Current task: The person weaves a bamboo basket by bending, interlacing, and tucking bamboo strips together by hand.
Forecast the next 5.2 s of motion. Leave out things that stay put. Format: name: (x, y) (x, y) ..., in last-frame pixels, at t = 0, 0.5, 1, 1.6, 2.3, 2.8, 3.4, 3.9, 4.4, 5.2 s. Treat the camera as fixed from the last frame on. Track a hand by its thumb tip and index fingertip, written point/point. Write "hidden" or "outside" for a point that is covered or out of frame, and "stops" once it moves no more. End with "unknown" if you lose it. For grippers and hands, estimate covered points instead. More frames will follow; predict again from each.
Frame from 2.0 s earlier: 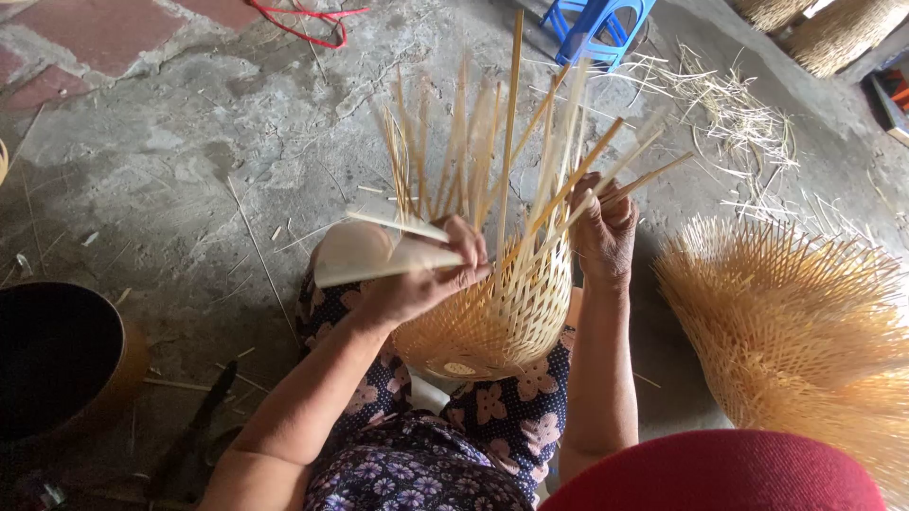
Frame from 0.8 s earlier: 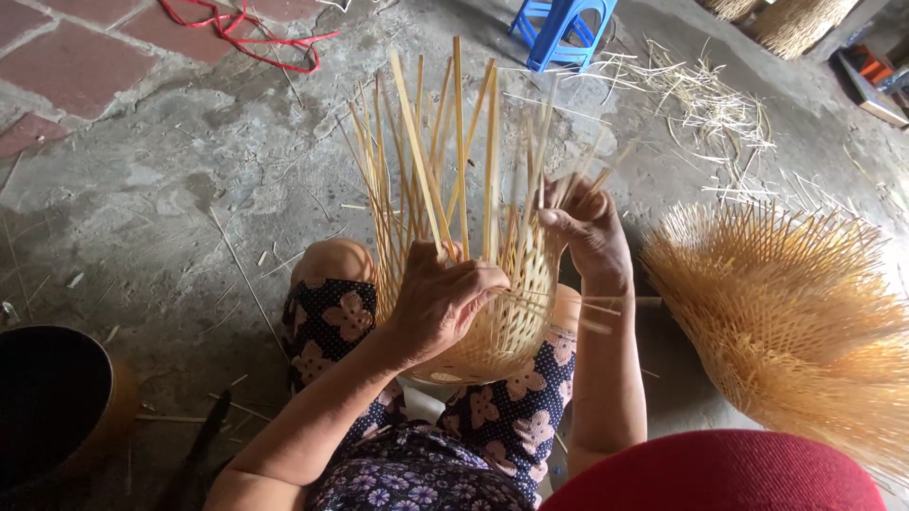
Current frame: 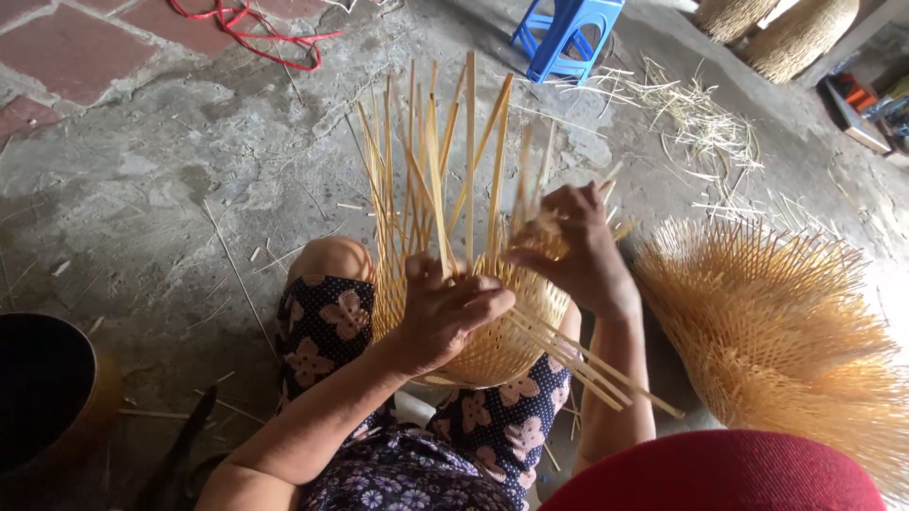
left hand: (506, 299)/(511, 301) (501, 284)/(490, 267) (490, 283)/(484, 269) (496, 290)/(498, 283) (499, 287)/(506, 288) (500, 285)/(489, 264) (463, 264)/(452, 242) (476, 277)/(471, 258) (479, 293)/(472, 277) (499, 287)/(495, 259)
right hand: (509, 262)/(526, 242) (532, 268)/(548, 239) (598, 198)/(584, 188) (535, 231)/(542, 214) (506, 254)/(510, 225) (519, 278)/(530, 264) (548, 231)/(558, 220) (601, 220)/(598, 217) (576, 216)/(575, 218) (563, 220)/(569, 227)

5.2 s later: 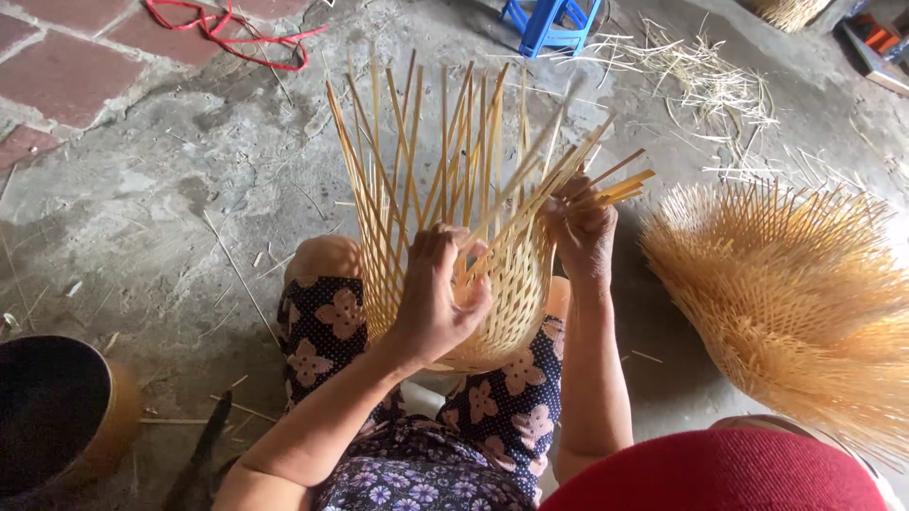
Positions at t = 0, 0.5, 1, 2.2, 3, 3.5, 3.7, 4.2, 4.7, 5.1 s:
left hand: (485, 277)/(476, 249) (487, 274)/(482, 261) (490, 282)/(497, 283) (497, 274)/(480, 253) (487, 278)/(486, 272) (486, 267)/(491, 277) (495, 276)/(499, 279) (493, 273)/(476, 251) (484, 277)/(477, 263) (471, 281)/(482, 263)
right hand: (547, 202)/(554, 209) (557, 212)/(565, 202) (519, 234)/(531, 208) (517, 262)/(533, 245) (530, 224)/(541, 208) (525, 229)/(538, 193) (516, 251)/(524, 233) (513, 257)/(523, 231) (534, 201)/(541, 191) (541, 190)/(553, 182)

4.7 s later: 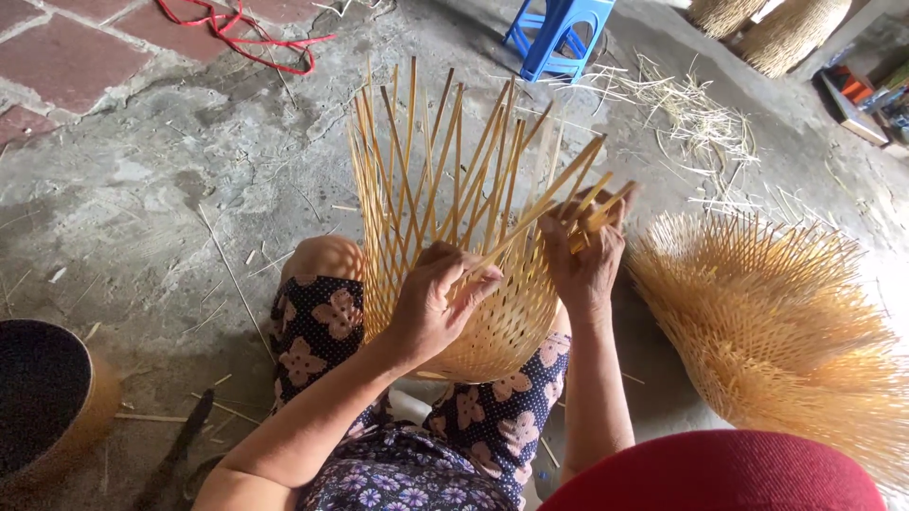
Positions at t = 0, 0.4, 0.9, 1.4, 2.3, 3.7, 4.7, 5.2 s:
left hand: (496, 288)/(490, 273) (483, 290)/(495, 274) (459, 262)/(455, 248) (458, 266)/(452, 252) (459, 267)/(459, 255) (485, 309)/(481, 282) (483, 297)/(489, 286) (491, 296)/(489, 264)
right hand: (547, 217)/(555, 208) (556, 207)/(567, 200) (600, 230)/(610, 225) (552, 210)/(555, 200) (542, 211)/(542, 207) (540, 213)/(556, 188) (506, 283)/(510, 263) (506, 291)/(516, 278)

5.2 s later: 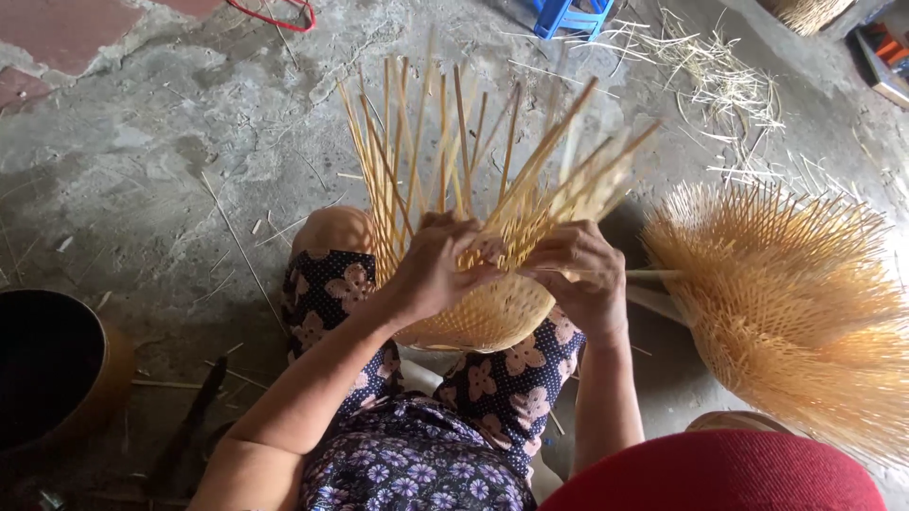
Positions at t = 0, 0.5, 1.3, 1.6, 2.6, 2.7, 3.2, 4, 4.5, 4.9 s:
left hand: (499, 276)/(498, 242) (502, 279)/(503, 274) (501, 279)/(497, 260) (503, 276)/(497, 245) (497, 256)/(494, 259) (499, 249)/(493, 254) (482, 248)/(474, 230) (475, 255)/(461, 256) (445, 236)/(460, 230) (450, 237)/(449, 219)
right hand: (515, 271)/(525, 258) (520, 241)/(555, 198) (504, 268)/(511, 256) (512, 248)/(518, 238) (497, 235)/(503, 203) (495, 237)/(500, 211) (498, 242)/(501, 237) (480, 232)/(488, 189) (479, 231)/(471, 224) (473, 234)/(469, 210)

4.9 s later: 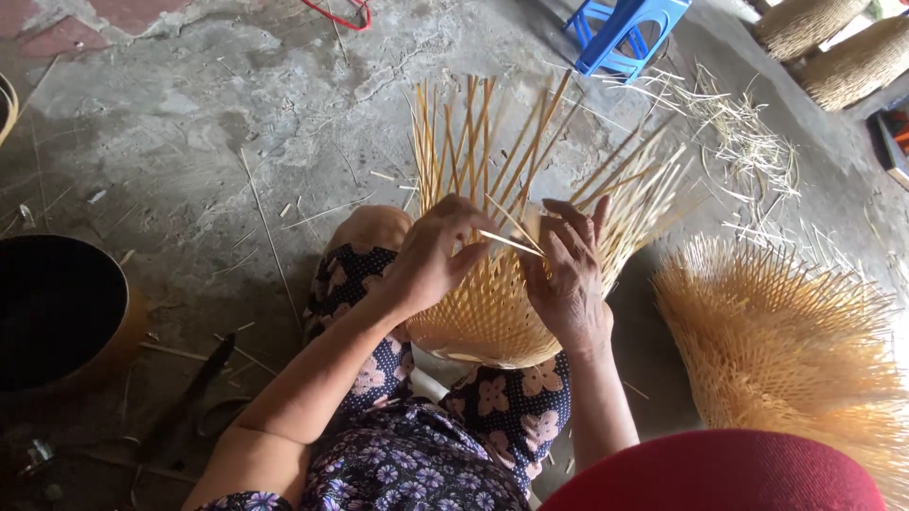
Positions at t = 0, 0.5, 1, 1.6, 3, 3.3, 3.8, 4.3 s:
left hand: (489, 245)/(492, 227) (493, 254)/(488, 242) (486, 250)/(484, 244) (495, 261)/(491, 254) (502, 247)/(503, 230) (508, 251)/(512, 205) (511, 251)/(512, 237) (514, 257)/(511, 249)
right hand: (518, 246)/(520, 222) (518, 241)/(530, 215) (510, 239)/(519, 214) (506, 245)/(516, 236) (509, 245)/(520, 228) (511, 252)/(521, 237) (532, 244)/(537, 234) (535, 252)/(547, 239)

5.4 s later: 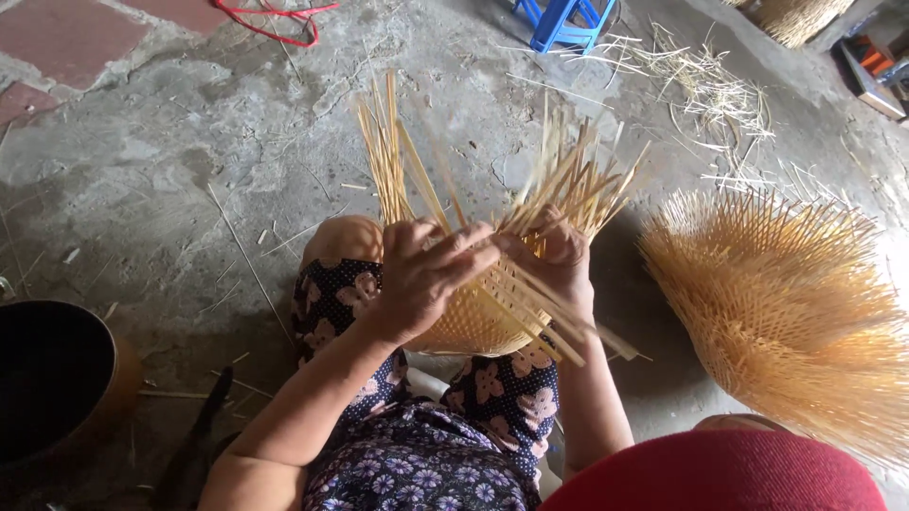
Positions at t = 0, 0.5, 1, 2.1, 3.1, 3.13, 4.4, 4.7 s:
left hand: (471, 249)/(492, 248) (475, 245)/(482, 240) (466, 259)/(465, 241) (494, 257)/(513, 219) (498, 260)/(510, 234) (501, 261)/(511, 233) (505, 263)/(511, 229) (501, 268)/(530, 239)
right hand: (495, 246)/(504, 230) (510, 245)/(513, 234) (492, 255)/(500, 229) (528, 243)/(531, 234) (552, 292)/(577, 278) (535, 295)/(558, 281) (557, 226)/(586, 188) (559, 233)/(566, 222)

